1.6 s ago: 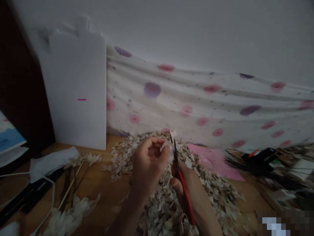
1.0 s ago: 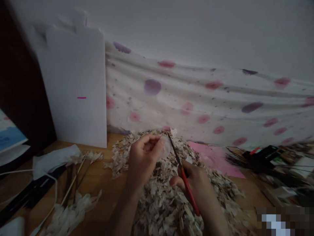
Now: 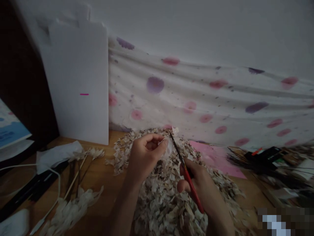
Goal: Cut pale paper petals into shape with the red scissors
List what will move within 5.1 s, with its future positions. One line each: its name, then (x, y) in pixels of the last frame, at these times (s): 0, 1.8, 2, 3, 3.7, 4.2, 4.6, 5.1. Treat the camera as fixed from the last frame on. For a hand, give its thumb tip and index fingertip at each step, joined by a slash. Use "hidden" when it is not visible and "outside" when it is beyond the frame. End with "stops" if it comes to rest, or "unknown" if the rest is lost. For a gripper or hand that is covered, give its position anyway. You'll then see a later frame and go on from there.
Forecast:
red-handled scissors: (186, 172) hidden (199, 172) (187, 174) (187, 175) (186, 175) stops
pale paper petal: (168, 146) (180, 141) (171, 133) (179, 138) (177, 138) (175, 138) (172, 141) (170, 144)
left hand: (168, 140)/(166, 141) (176, 143)/(173, 150) (168, 136)/(164, 143) (178, 140)/(175, 147) (174, 141)/(170, 148) (173, 138)/(170, 147) (169, 140)/(166, 150) (167, 143)/(163, 153)

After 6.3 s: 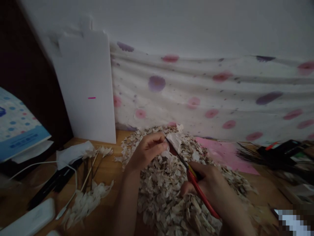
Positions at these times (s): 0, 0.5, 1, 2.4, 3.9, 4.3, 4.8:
red-handled scissors: (191, 174) (194, 176) (191, 175) (241, 171) (225, 175) (208, 163) (182, 176)
pale paper petal: (172, 143) (173, 145) (169, 147) (179, 162) (196, 172) (177, 154) (172, 151)
left hand: (168, 143)/(162, 153) (170, 147)/(165, 154) (171, 149)/(179, 152) (185, 155)/(180, 158) (196, 170)/(196, 171) (176, 151)/(178, 147) (171, 149)/(174, 146)
right hand: (174, 181)/(196, 184) (176, 183)/(197, 186) (176, 190)/(192, 182) (208, 161)/(217, 171) (200, 169)/(211, 176) (188, 165)/(194, 160) (171, 201)/(177, 178)

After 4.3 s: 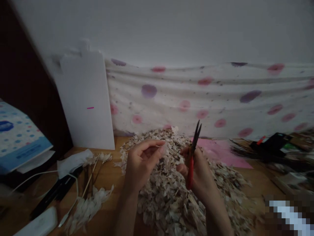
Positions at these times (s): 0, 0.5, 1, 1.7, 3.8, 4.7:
red-handled scissors: (192, 156) (170, 168) (174, 170) (173, 168) (245, 186) (249, 179)
pale paper petal: (165, 149) (159, 147) (158, 147) (160, 148) hidden hidden
left hand: (164, 147)/(165, 144) (159, 146)/(160, 142) (158, 145)/(153, 136) (159, 142)/(159, 143) (119, 181)/(119, 179) (181, 158)/(178, 156)
right hand: (175, 158)/(183, 155) (157, 185)/(168, 172) (153, 179)/(173, 168) (153, 176)/(176, 169) (226, 184)/(250, 204) (229, 172)/(251, 191)

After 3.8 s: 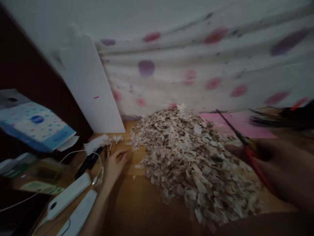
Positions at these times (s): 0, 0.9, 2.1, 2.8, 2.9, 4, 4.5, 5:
red-handled scissors: (248, 149) (251, 141) (218, 123) (213, 125) (211, 125) (207, 125) (203, 127) (199, 119)
pale paper petal: hidden (181, 133) (192, 122) (194, 122) (194, 124) (189, 118) (190, 117) (171, 108)
left hand: (129, 154)/(129, 153) (182, 132)/(181, 131) (194, 118)/(190, 120) (194, 121)/(192, 124) (193, 121)/(191, 124) (185, 117)/(177, 121) (185, 118)/(185, 114) (169, 112)/(168, 107)
right hand: (223, 149)/(253, 167) (225, 135)/(253, 154) (194, 120)/(209, 127) (197, 122)/(209, 128) (197, 123)/(205, 127) (190, 120)/(198, 127) (184, 119)/(197, 129) (186, 135)/(187, 119)

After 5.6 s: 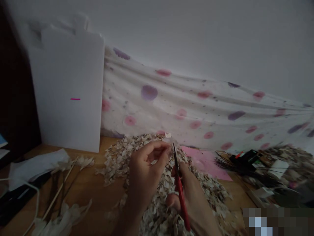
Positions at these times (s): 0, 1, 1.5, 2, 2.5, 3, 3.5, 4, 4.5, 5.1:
red-handled scissors: (179, 182) (181, 180) (179, 180) (178, 182) (182, 182) (184, 182) (205, 171) (223, 178) (239, 181) (197, 176)
pale paper petal: (170, 145) (171, 147) (165, 145) (161, 147) (162, 148) (166, 152) (170, 154) (190, 163) (199, 168) (177, 155)
left hand: (169, 149)/(170, 147) (171, 149)/(169, 143) (165, 146)/(159, 142) (163, 149)/(157, 141) (164, 149)/(157, 142) (167, 154)/(163, 145) (172, 151)/(171, 142) (190, 161)/(185, 153) (198, 169)/(196, 164) (178, 149)/(173, 150)
right hand: (167, 199)/(174, 179) (174, 192)/(177, 187) (163, 196)/(178, 186) (157, 192)/(183, 188) (164, 187)/(189, 190) (165, 191)/(189, 189) (184, 176)/(191, 180) (192, 169)/(204, 181) (209, 169)/(214, 180) (180, 173)/(180, 171)

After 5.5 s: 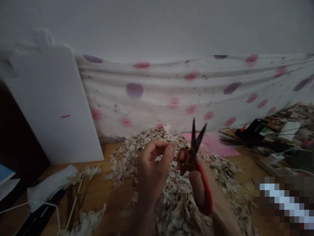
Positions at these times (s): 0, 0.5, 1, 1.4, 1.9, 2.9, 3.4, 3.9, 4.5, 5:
red-handled scissors: (196, 163) (178, 170) (183, 170) (188, 172) (209, 162) (206, 163) (206, 164) (206, 165) (208, 158) (176, 168)
pale paper petal: (173, 146) (163, 145) (174, 149) (175, 150) (180, 151) (184, 154) (184, 153) (184, 154) (171, 149) (160, 145)
left hand: (171, 144)/(171, 149) (159, 141)/(159, 147) (171, 144)/(170, 149) (173, 146)/(172, 145) (178, 148)/(181, 147) (181, 153)/(180, 142) (181, 151)/(180, 138) (183, 149)/(180, 139) (169, 142)/(163, 135) (155, 141)/(149, 136)
right hand: (185, 169)/(180, 163) (158, 177)/(177, 171) (169, 173)/(177, 170) (168, 173)/(183, 173) (180, 156)/(189, 160) (183, 155)/(190, 162) (183, 156)/(191, 162) (184, 156)/(191, 162) (192, 163)/(188, 155) (158, 184)/(169, 168)

